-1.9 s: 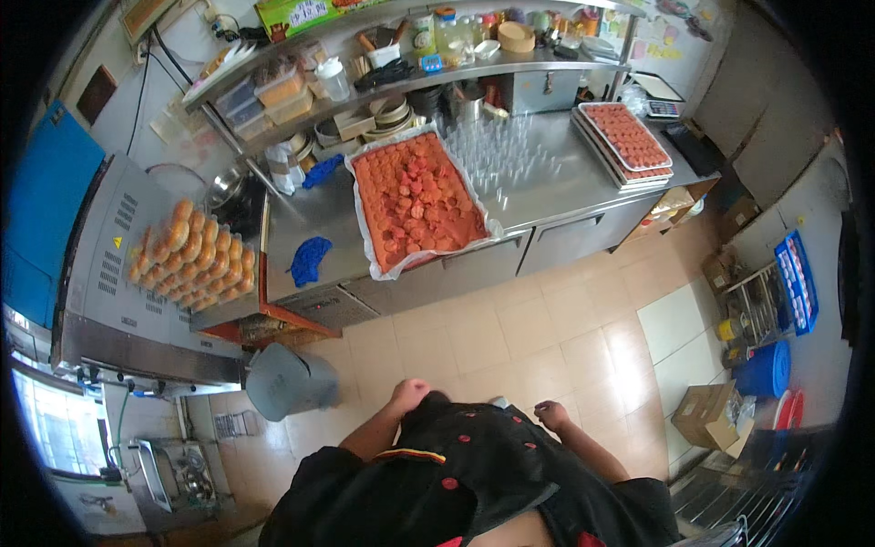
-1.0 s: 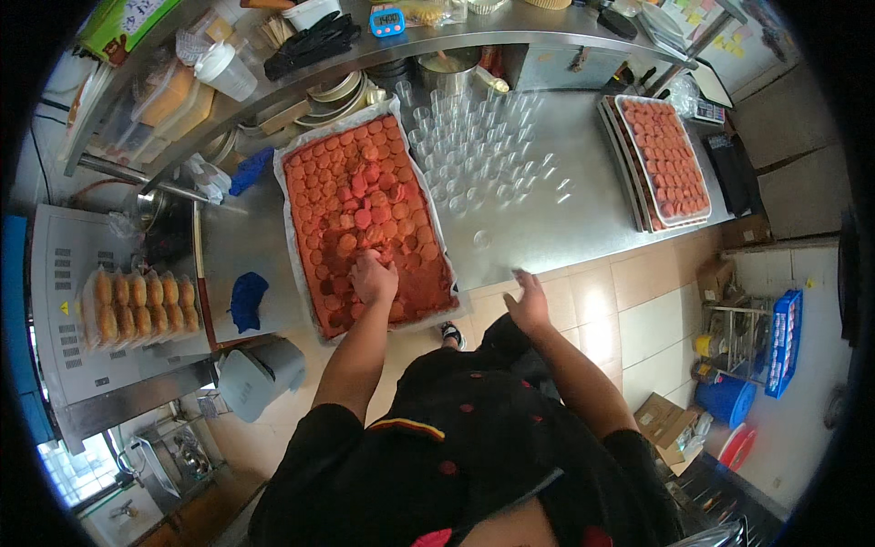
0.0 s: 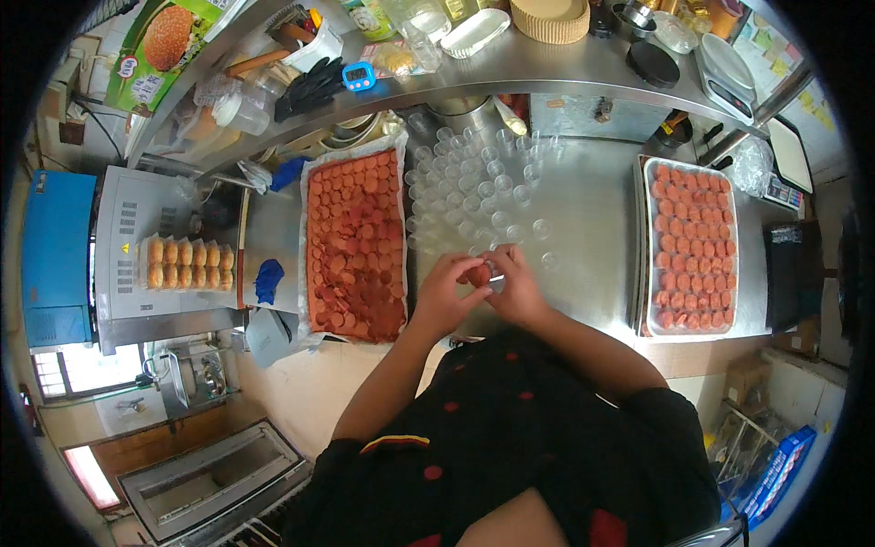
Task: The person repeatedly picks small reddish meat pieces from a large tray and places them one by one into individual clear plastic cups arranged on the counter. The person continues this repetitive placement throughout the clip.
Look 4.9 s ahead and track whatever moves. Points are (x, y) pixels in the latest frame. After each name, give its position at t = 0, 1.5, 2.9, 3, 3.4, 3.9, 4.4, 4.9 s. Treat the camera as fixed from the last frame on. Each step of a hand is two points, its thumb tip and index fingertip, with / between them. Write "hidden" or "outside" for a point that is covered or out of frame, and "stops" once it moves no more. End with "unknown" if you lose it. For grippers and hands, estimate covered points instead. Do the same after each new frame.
clear plastic cup: (492, 275) (490, 264) (610, 195) stops
clear plastic cup: (548, 261) (548, 261) (548, 277) (536, 283) (478, 305) (463, 315) (467, 315) (482, 308)
round reddish piece: (479, 275) (488, 261) (610, 191) stops
left hand: (481, 288)/(478, 260) (490, 257)/(489, 247) (384, 319)/(381, 316) (367, 321)/(362, 318) (357, 328)/(357, 319) (360, 317)/(352, 304) (359, 315)/(357, 305) (375, 310)/(365, 305)
right hand: (481, 290)/(483, 257) (494, 282)/(489, 250) (537, 282)/(536, 262) (525, 290)/(522, 268) (459, 314)/(455, 289) (441, 323)/(440, 297) (456, 327)/(451, 303) (473, 322)/(466, 299)

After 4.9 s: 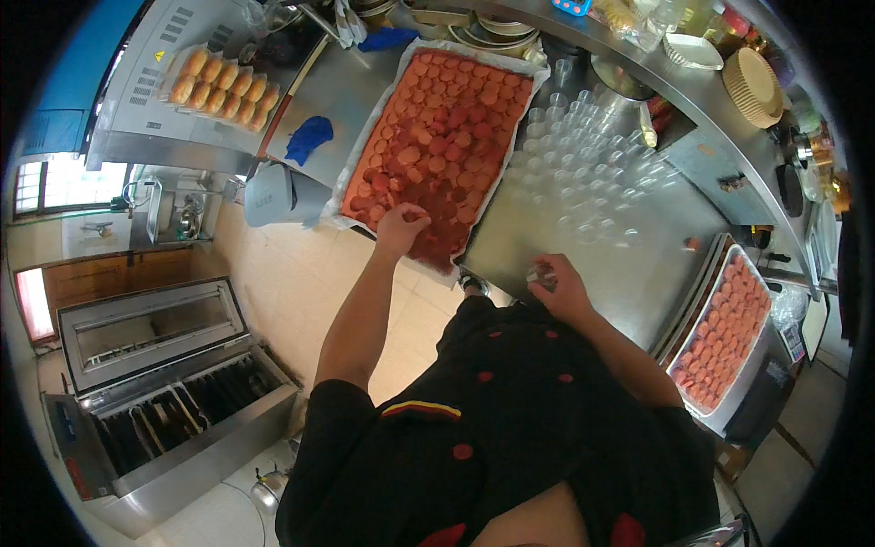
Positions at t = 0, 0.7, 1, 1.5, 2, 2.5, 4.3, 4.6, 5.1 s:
clear plastic cup: (541, 276) (546, 251) (565, 252) (580, 258) (591, 263) (598, 267) (687, 251) stops
clear plastic cup: hidden hidden hidden hidden (637, 239) (637, 239) (625, 249) (609, 256) (541, 239)
round reddish piece: (412, 216) (491, 226) (543, 244) (556, 249) (565, 253) (575, 259) (689, 251) stops
round reddish piece: hidden hidden hidden hidden hidden hidden hidden (395, 225) (525, 230)
left hand: (429, 222)/(417, 212) (499, 239)/(501, 211) (548, 261)/(549, 227) (563, 247)/(556, 222) (571, 247)/(567, 226) (578, 245)/(579, 237) (402, 236)/(397, 228) (407, 238)/(402, 227) (521, 250)/(520, 220)
right hand: (533, 287)/(538, 262) (534, 267)/(544, 236) (541, 261)/(554, 231) (555, 263)/(571, 234) (566, 268)/(579, 237) (571, 272)/(583, 242) (613, 254)/(625, 235) (595, 260)/(609, 238) (528, 259)/(532, 224)

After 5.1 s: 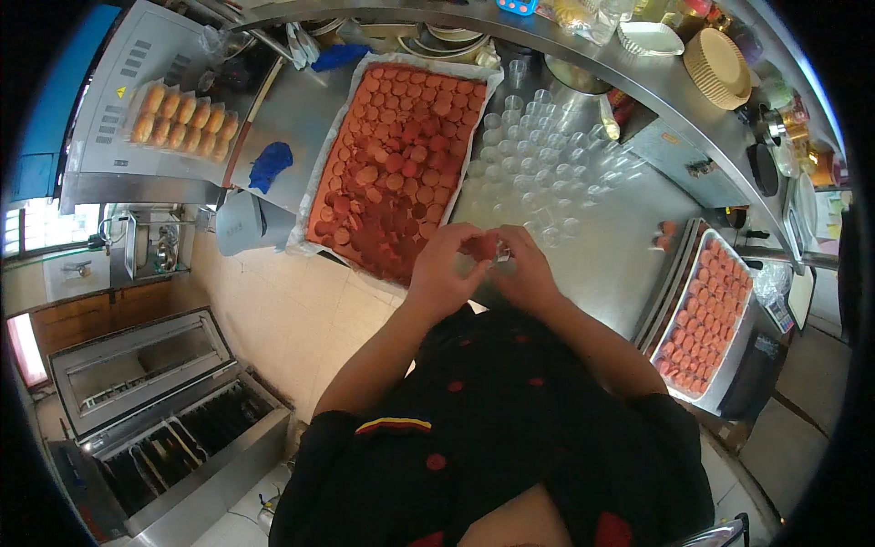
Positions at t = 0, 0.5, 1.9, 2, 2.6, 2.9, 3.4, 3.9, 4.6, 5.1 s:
clear plastic cup: (502, 252) (527, 268) (535, 264) (532, 266) (649, 264) (659, 258) stops
clear plastic cup: hidden hidden hidden hidden hidden hidden (620, 213) (526, 226) (537, 265) (554, 286)
round reddish piece: (481, 248) (510, 262) (524, 259) (522, 255) (650, 266) (661, 256) stops
round reddish piece: hidden hidden hidden hidden hidden hidden hidden (334, 222) (514, 253) (529, 268)
left hand: (483, 264)/(479, 235) (505, 258)/(493, 230) (512, 241)/(507, 233) (513, 242)/(507, 228) (495, 252)/(491, 238) (437, 267)/(437, 274) (345, 243)/(335, 233) (357, 227)/(346, 216) (510, 267)/(506, 240) (524, 270)/(516, 240)
right hand: (492, 271)/(492, 236) (508, 276)/(518, 244) (517, 274)/(524, 240) (516, 275)/(523, 240) (635, 251)/(650, 257) (621, 248)/(629, 246) (616, 216)/(619, 213) (523, 245)/(534, 225) (510, 270)/(518, 235) (522, 284)/(532, 251)

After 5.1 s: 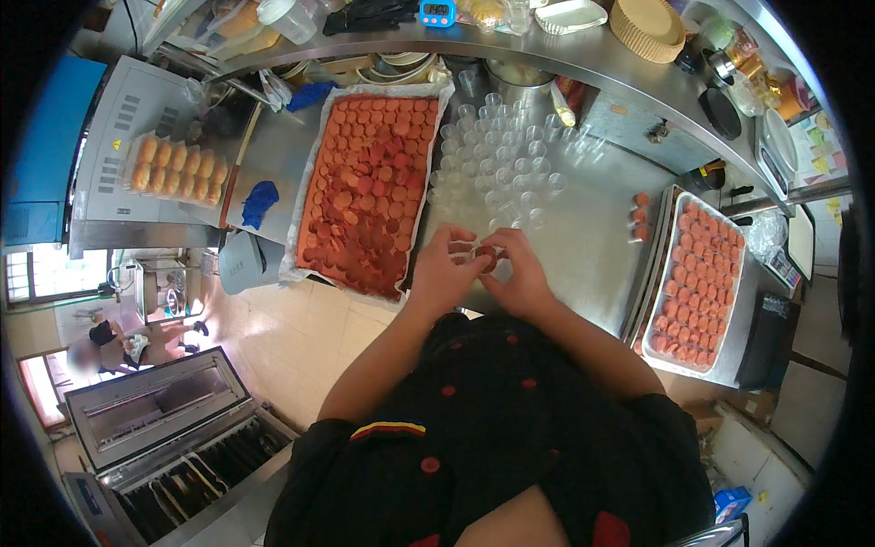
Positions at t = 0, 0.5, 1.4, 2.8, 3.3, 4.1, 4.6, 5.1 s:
clear plastic cup: (499, 264) (494, 270) (504, 250) (638, 249) stops
clear plastic cup: hidden hidden hidden (568, 191) (439, 230) (370, 223) (372, 229) (381, 267)
round reddish piece: (485, 257) (486, 258) (492, 250) (640, 247) stops
round reddish piece: hidden hidden hidden hidden (324, 230) (350, 212) (354, 216) (362, 252)
left hand: (484, 260)/(472, 234) (491, 261)/(485, 241) (485, 240)/(485, 231) (345, 254)/(341, 252) (359, 244)/(349, 230) (389, 232)/(390, 216) (401, 237)/(407, 220) (418, 263)/(421, 256)
right hand: (486, 275)/(487, 241) (483, 278)/(486, 246) (489, 266)/(489, 232) (566, 197)/(572, 180) (443, 246)/(454, 211) (393, 250)/(390, 210) (393, 253)/(387, 216) (406, 283)/(396, 250)

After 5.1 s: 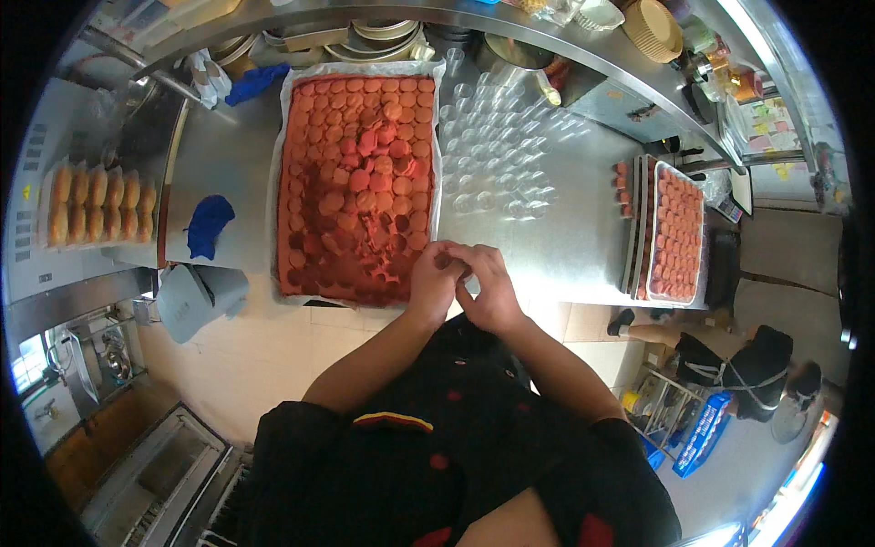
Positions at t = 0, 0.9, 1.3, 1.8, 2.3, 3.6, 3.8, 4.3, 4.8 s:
clear plastic cup: (463, 273) (521, 280) (603, 235) (611, 226) (620, 217) stops
clear plastic cup: hidden hidden hidden (584, 135) (568, 236) (541, 260) (550, 242) (550, 209) (560, 206)
round reddish piece: (453, 261) (515, 276) (602, 233) (612, 225) (623, 216) stops
round reddish piece: hidden hidden hidden hidden hidden (522, 253) (532, 235) (536, 205) (548, 200)
left hand: (461, 258)/(460, 251) (492, 273)/(489, 257) (460, 254)/(457, 252) (401, 267)/(397, 271) (415, 246)/(397, 234) (521, 244)/(511, 230) (524, 226)/(516, 216) (522, 199)/(515, 191) (530, 199)/(526, 187)
right hand: (459, 283)/(455, 249) (506, 285)/(522, 265) (594, 232)/(609, 228) (577, 139)/(580, 135) (556, 242)/(563, 230) (514, 265)/(524, 236) (521, 249)/(535, 218) (528, 220)/(531, 186) (540, 224)/(546, 190)

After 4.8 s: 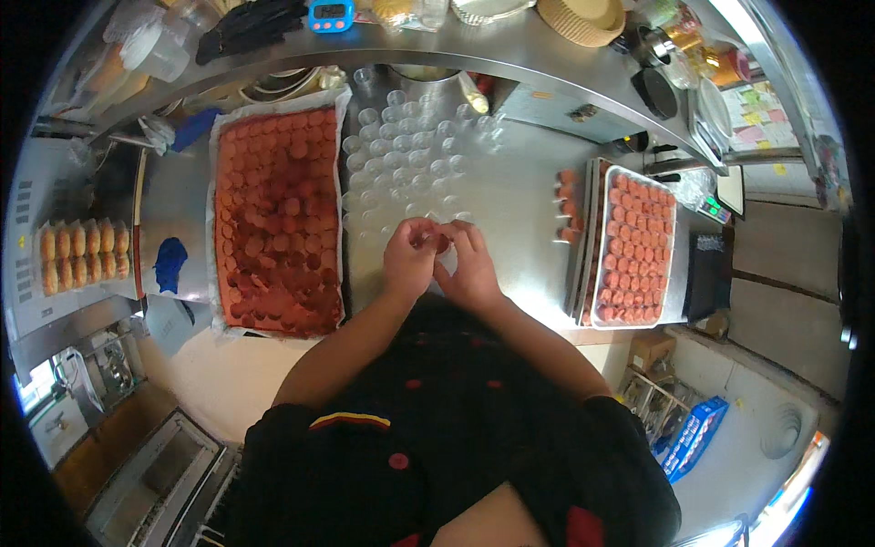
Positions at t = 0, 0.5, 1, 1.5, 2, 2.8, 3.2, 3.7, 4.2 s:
clear plastic cup: (446, 250) (526, 245) (542, 233) (558, 222) stops
clear plastic cup: hidden hidden (513, 159) (498, 241) (443, 277) (392, 308) (388, 312) (388, 307) (405, 303)
round reddish piece: (437, 242) (524, 241) (542, 230) (560, 220) stops
round reddish piece: hidden hidden hidden hidden (318, 261) (373, 305) (376, 301) (377, 290) (399, 289)
left hand: (432, 235)/(429, 221) (457, 271)/(453, 251) (316, 274)/(317, 277) (332, 262)/(321, 260) (320, 261)/(315, 249) (375, 316)/(361, 293) (368, 305)/(363, 281) (388, 292)/(381, 270) (405, 279)/(402, 264)
right hand: (437, 264)/(438, 230) (514, 246)/(529, 231) (509, 170)/(511, 150) (493, 244)/(496, 238) (436, 288)/(437, 260) (382, 317)/(373, 277) (375, 319)/(368, 292) (385, 317)/(371, 289) (403, 304)/(389, 276)

